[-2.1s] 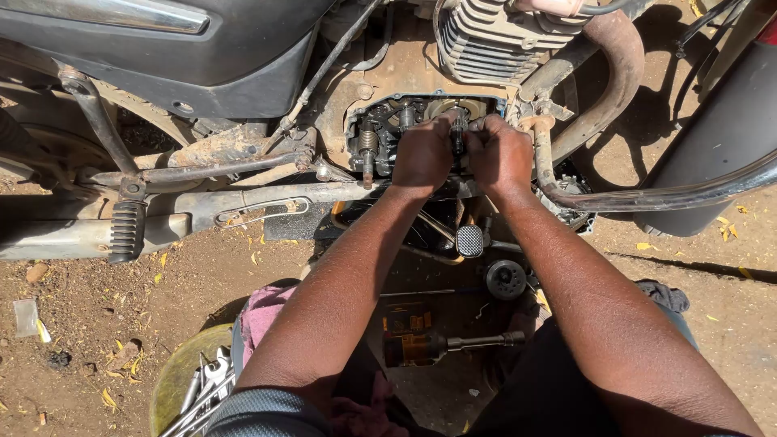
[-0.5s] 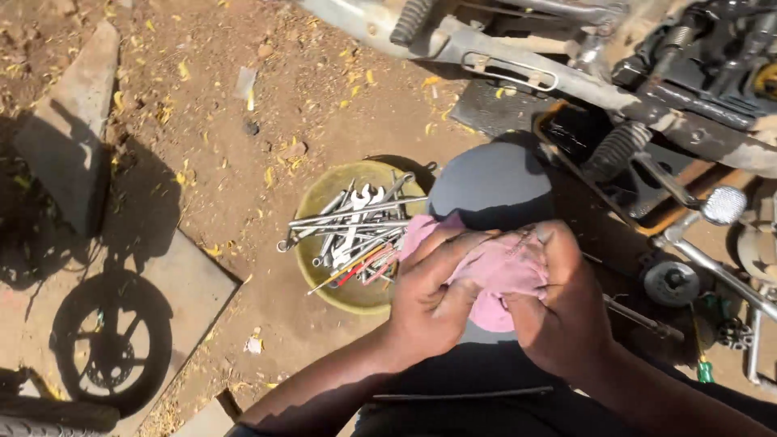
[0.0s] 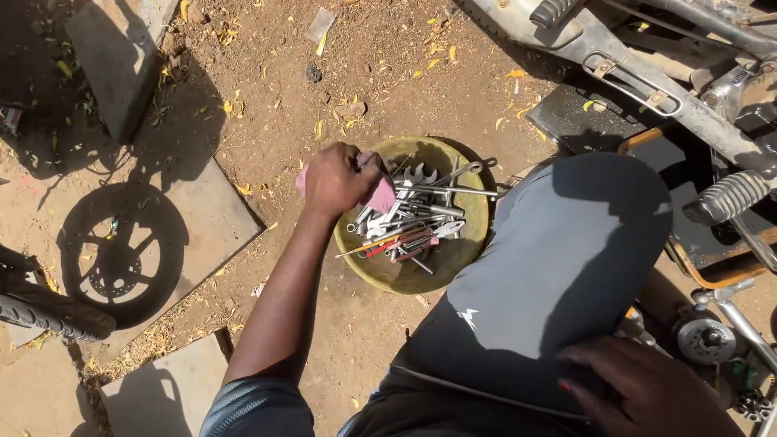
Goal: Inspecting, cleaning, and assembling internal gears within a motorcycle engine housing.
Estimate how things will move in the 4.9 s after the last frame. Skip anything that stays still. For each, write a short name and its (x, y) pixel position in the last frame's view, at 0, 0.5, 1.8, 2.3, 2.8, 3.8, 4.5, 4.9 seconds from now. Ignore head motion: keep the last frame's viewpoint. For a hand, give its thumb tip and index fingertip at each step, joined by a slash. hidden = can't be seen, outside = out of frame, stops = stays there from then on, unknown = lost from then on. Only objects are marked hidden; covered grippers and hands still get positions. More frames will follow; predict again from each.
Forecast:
pink cloth rag: (370, 188) (419, 233) (419, 233) (419, 233) (419, 233) (419, 233) hidden hidden
large T-handle socket wrench: hidden hidden hidden hidden hidden (420, 154) outside outside
left hand: (379, 161)/(359, 168) (416, 188)/(416, 169) (437, 235)/(427, 231) (422, 217)/(418, 208) (435, 191)/(431, 179) (458, 132)/(459, 128) outside outside
right hand: (570, 383)/(571, 352) (671, 409)/(671, 371) (728, 403)/(739, 373) (670, 404)/(683, 380) (673, 410)/(683, 391) (747, 401)/(766, 369) outside outside

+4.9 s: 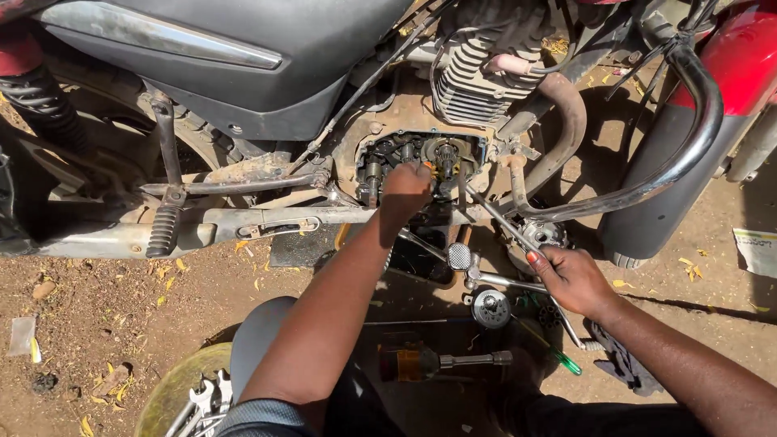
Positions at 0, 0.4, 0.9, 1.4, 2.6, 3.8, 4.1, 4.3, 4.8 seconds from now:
large T-handle socket wrench: (524, 245) (518, 232) (509, 226) (511, 230) (506, 235) (509, 230) (510, 238) (509, 230) (511, 227)
left hand: (426, 169)/(424, 178) (424, 161)/(432, 144) (434, 166)/(445, 151) (430, 171)/(444, 151) (427, 171)/(442, 160) stops
right hand: (534, 258)/(542, 271) (526, 241)/(542, 255) (525, 237)/(531, 239) (533, 236)/(544, 238) (522, 243)/(532, 236) (530, 239)/(537, 240) (524, 246)/(533, 235) (521, 237)/(539, 238) (532, 236)/(544, 238)

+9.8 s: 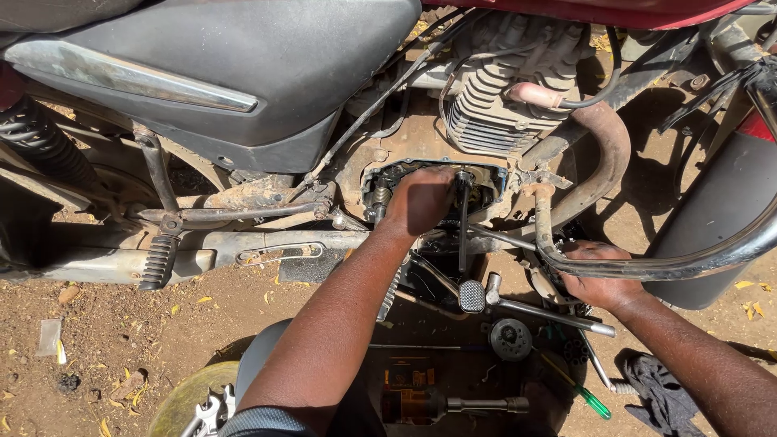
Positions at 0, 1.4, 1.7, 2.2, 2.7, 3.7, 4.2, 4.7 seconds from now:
left hand: (450, 182)/(449, 183) (447, 179)/(451, 172) (443, 181)/(452, 174) (445, 177)/(451, 175) (444, 180)/(451, 173) (453, 160)/(449, 183) (450, 167)/(450, 174) (452, 172)/(450, 164)

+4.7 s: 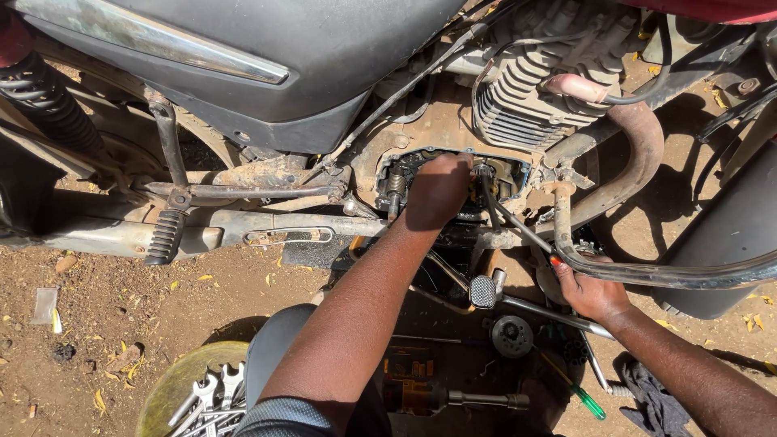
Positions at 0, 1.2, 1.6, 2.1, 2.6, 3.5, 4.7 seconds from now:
large T-handle socket wrench: (548, 249) (552, 254) (558, 258) (559, 252) (551, 260) (517, 378) (519, 376)
left hand: (467, 164)/(465, 155) (464, 151)/(465, 171) (460, 159)/(465, 158) (462, 173)/(463, 171) (460, 176)/(462, 172) (452, 190)/(443, 142) (474, 171)/(469, 136)
right hand: (560, 263)/(561, 264) (559, 264)/(560, 267) (565, 270)/(579, 274) (571, 267)/(583, 269) (558, 267)/(575, 267) (524, 394)/(554, 393) (519, 391)/(546, 395)

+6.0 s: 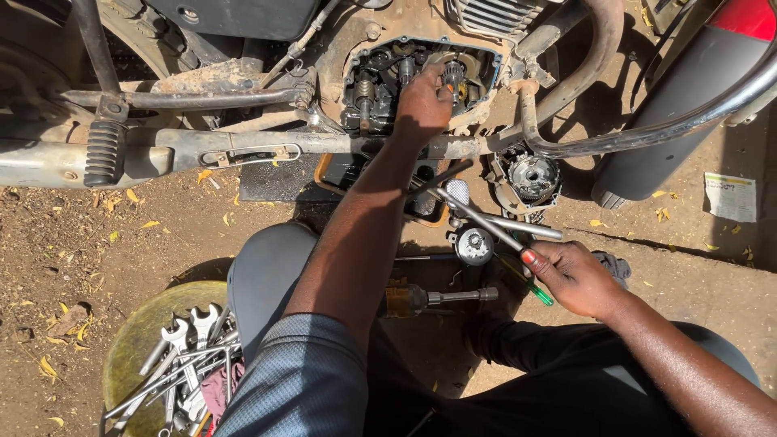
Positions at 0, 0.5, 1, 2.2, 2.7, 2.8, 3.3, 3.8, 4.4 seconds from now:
large T-handle socket wrench: (507, 240) (516, 161) (486, 156) (488, 155) (494, 154) (493, 154) (503, 150) (514, 143) (526, 158)
left hand: (445, 91)/(439, 66) (447, 94)/(443, 68) (446, 100)/(445, 71) (470, 101)/(449, 69) (467, 101)/(445, 70) (467, 101)/(447, 69) (451, 108)/(441, 82) (448, 110)/(442, 79) (446, 82)/(443, 81)
right hand: (523, 262)/(524, 276) (515, 187)/(506, 180) (482, 187)/(481, 182) (486, 183)/(487, 175) (492, 178)/(493, 170) (492, 178)/(492, 170) (502, 177)/(498, 169) (516, 177)/(510, 170) (526, 182)/(528, 191)

